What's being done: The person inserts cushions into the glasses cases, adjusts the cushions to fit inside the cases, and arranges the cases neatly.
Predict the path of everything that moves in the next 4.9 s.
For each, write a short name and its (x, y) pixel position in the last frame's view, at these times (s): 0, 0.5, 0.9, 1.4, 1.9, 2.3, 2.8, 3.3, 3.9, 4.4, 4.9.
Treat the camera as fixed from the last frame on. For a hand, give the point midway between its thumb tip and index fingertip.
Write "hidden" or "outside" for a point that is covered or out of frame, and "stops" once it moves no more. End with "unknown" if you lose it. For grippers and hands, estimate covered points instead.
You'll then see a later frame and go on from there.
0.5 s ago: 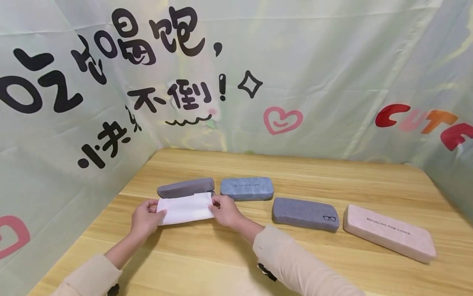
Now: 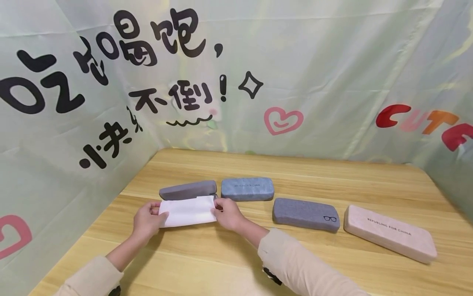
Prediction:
gray-purple glasses case with glasses logo: (188, 197) (191, 199) (191, 199) (191, 205) stops
right hand: (218, 212) (220, 214) (220, 208) (219, 202) (220, 205) (221, 207) (221, 206) (226, 204) (224, 207) (226, 201) (220, 189)

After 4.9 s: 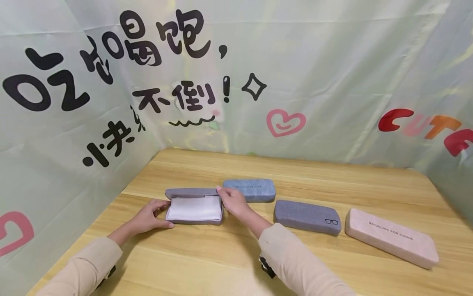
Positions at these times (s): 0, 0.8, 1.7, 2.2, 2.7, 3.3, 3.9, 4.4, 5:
right hand: (222, 189) (216, 193) (215, 197) (214, 204) (215, 204) (215, 204) (215, 205) (215, 209) (216, 212)

